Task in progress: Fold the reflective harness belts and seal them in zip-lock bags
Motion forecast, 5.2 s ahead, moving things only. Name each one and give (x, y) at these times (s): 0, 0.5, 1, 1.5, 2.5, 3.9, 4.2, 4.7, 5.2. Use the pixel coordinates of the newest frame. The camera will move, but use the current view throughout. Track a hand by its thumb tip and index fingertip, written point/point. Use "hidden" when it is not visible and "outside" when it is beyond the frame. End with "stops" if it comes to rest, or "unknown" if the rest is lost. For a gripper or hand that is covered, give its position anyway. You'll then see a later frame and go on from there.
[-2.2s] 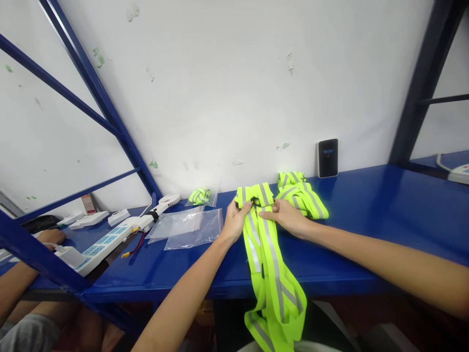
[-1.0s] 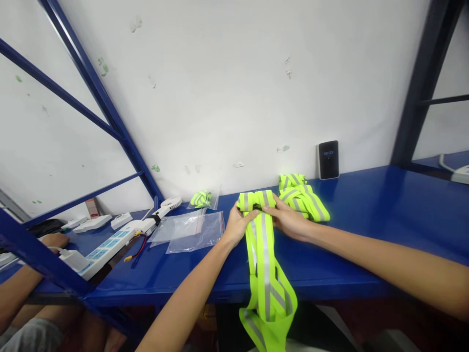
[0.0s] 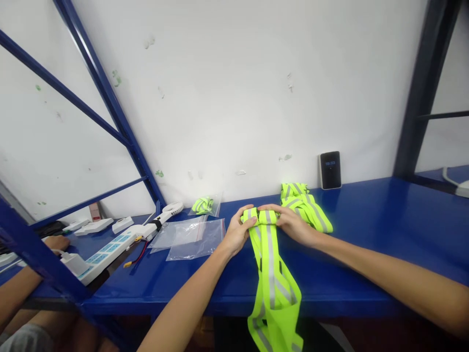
neon yellow reflective harness belt: (270, 266) (266, 264) (269, 265) (266, 264) (254, 245) (265, 239) (261, 241) (261, 224) (263, 219)
left hand: (258, 218)/(254, 207) (259, 220)/(255, 210) (263, 228)/(254, 211) (257, 220)/(253, 206) (258, 222)/(249, 207) (262, 229)/(259, 213) (260, 225)/(257, 219) (264, 227)/(259, 209) (262, 225)/(258, 208)
right hand: (274, 220)/(259, 210) (267, 221)/(263, 204) (269, 221)/(260, 212) (270, 221)/(258, 216) (267, 217)/(266, 205) (264, 227)/(264, 213) (264, 231)/(262, 209) (268, 220)/(267, 198) (269, 219)/(268, 202)

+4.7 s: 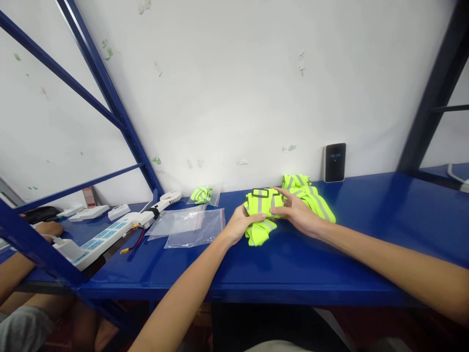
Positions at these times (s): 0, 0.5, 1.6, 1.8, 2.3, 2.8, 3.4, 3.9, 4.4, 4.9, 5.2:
neon yellow reflective harness belt: (262, 213) (264, 208) (270, 209) (269, 209) (264, 217) (267, 221) (272, 221) (274, 228) (269, 226) (248, 211) (250, 213)
clear zip-lock bag: (196, 228) (196, 228) (196, 228) (196, 228) (196, 228) (196, 228) (196, 228) (196, 228) (206, 227) (211, 221) (213, 222)
left hand: (266, 216)/(260, 199) (263, 214)/(259, 198) (277, 234)/(255, 192) (274, 227)/(256, 192) (267, 226)/(260, 207) (269, 222)/(256, 216) (274, 220)/(262, 218) (265, 227)/(263, 214) (230, 240)/(228, 206) (247, 234)/(241, 196) (251, 232)/(252, 199)
right hand: (270, 209)/(269, 187) (271, 209)/(271, 191) (279, 210)/(276, 190) (279, 213)/(274, 195) (272, 212)/(266, 205) (263, 208)/(265, 206) (265, 207)/(267, 207) (264, 209)/(268, 214) (263, 206)/(267, 214) (247, 189)/(246, 198) (249, 192)/(249, 201)

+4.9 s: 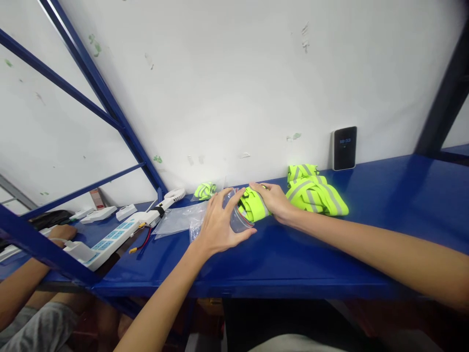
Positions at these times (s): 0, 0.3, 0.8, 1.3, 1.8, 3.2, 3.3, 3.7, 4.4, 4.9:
neon yellow reflective harness belt: (253, 205) (255, 208) (256, 205) (254, 209) (247, 215) (263, 214) (263, 214) (271, 230) (265, 247) (263, 246)
clear zip-lock bag: (214, 219) (216, 220) (226, 214) (226, 215) (230, 216) (261, 208) (262, 209) (269, 225) (264, 241) (261, 241)
left hand: (253, 230)/(245, 191) (257, 227)/(256, 193) (259, 221)/(266, 190) (257, 225)/(259, 194) (256, 225)/(263, 203) (253, 198)/(259, 198) (254, 199)/(259, 199) (256, 202)/(260, 207) (254, 222)/(255, 222) (250, 217)/(249, 219)
right hand: (250, 183)/(250, 192) (252, 186)/(253, 195) (258, 188)/(254, 196) (260, 214)/(257, 199) (256, 220)/(252, 213) (268, 198)/(259, 193) (268, 197)/(260, 193) (267, 204)/(265, 211) (266, 222)/(268, 218) (270, 210)/(266, 216)

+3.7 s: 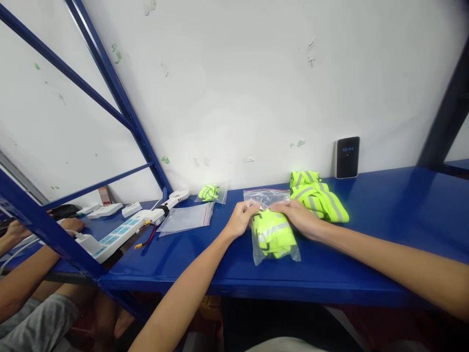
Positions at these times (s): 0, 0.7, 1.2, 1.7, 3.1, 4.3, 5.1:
neon yellow reflective harness belt: (273, 233) (267, 249) (265, 248) (265, 247) (264, 243) (259, 241) (258, 241)
clear zip-lock bag: (272, 227) (266, 242) (264, 242) (266, 244) (264, 239) (257, 238) (258, 236)
left hand: (259, 205)/(263, 210) (256, 224)/(257, 224) (253, 219)/(252, 221) (245, 219)/(247, 220) (245, 212)/(246, 214) stops
right hand: (270, 207)/(268, 214) (268, 224)/(270, 221) (272, 214)/(269, 219) (251, 217)/(251, 221) (247, 211)/(249, 216) (246, 210)/(250, 213) (265, 214)/(268, 214)

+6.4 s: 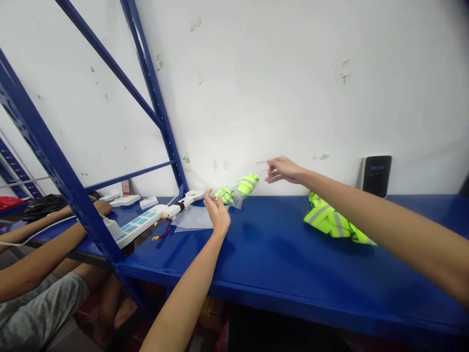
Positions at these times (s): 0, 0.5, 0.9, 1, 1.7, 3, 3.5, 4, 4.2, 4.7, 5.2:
neon yellow reflective harness belt: (247, 185) (257, 193) stops
clear zip-lock bag: (248, 183) (263, 192) stops
neon yellow reflective harness belt: (336, 222) (336, 222) (341, 220) (338, 227) (307, 242) (314, 261) (323, 261) (327, 263) (333, 265) (334, 278) (332, 279)
left hand: (219, 197)/(212, 189) (234, 211)/(231, 206) (242, 217)/(236, 203) (245, 216)/(240, 199) (259, 207)/(279, 204) (286, 226)/(292, 210) (282, 221)/(294, 213) (289, 226)/(288, 199) (290, 228)/(296, 206) (286, 225)/(291, 215) (290, 227)/(292, 202)
right hand: (266, 164)/(266, 172) (322, 193)/(315, 189) (355, 217)/(337, 206) (352, 233)/(326, 215) (327, 249)/(309, 238) (309, 210)/(299, 226) (324, 232)/(308, 204) (313, 219)/(305, 215) (312, 212)/(302, 207) (312, 232)/(299, 216) (311, 218)/(302, 201)

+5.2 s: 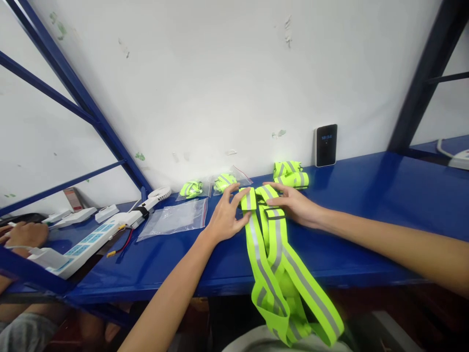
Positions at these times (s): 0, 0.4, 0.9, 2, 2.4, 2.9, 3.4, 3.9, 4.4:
neon yellow reflective harness belt: (279, 262) (275, 262) (274, 253) (270, 240) (273, 244) (274, 249) (275, 249) (275, 249) (270, 248)
left hand: (250, 213)/(249, 188) (249, 207)/(245, 199) (250, 220)/(250, 206) (251, 191)/(252, 190) (253, 194)/(253, 194) (252, 194)/(253, 193) (259, 197)/(260, 190) (256, 191)/(260, 186) (255, 193)/(253, 185)
right hand: (267, 201)/(262, 184) (264, 208)/(258, 204) (251, 190)/(246, 193) (259, 188)/(253, 182) (264, 191)/(257, 184) (263, 193)/(257, 184) (267, 195)/(260, 186) (263, 192)/(258, 183) (265, 191)/(259, 189)

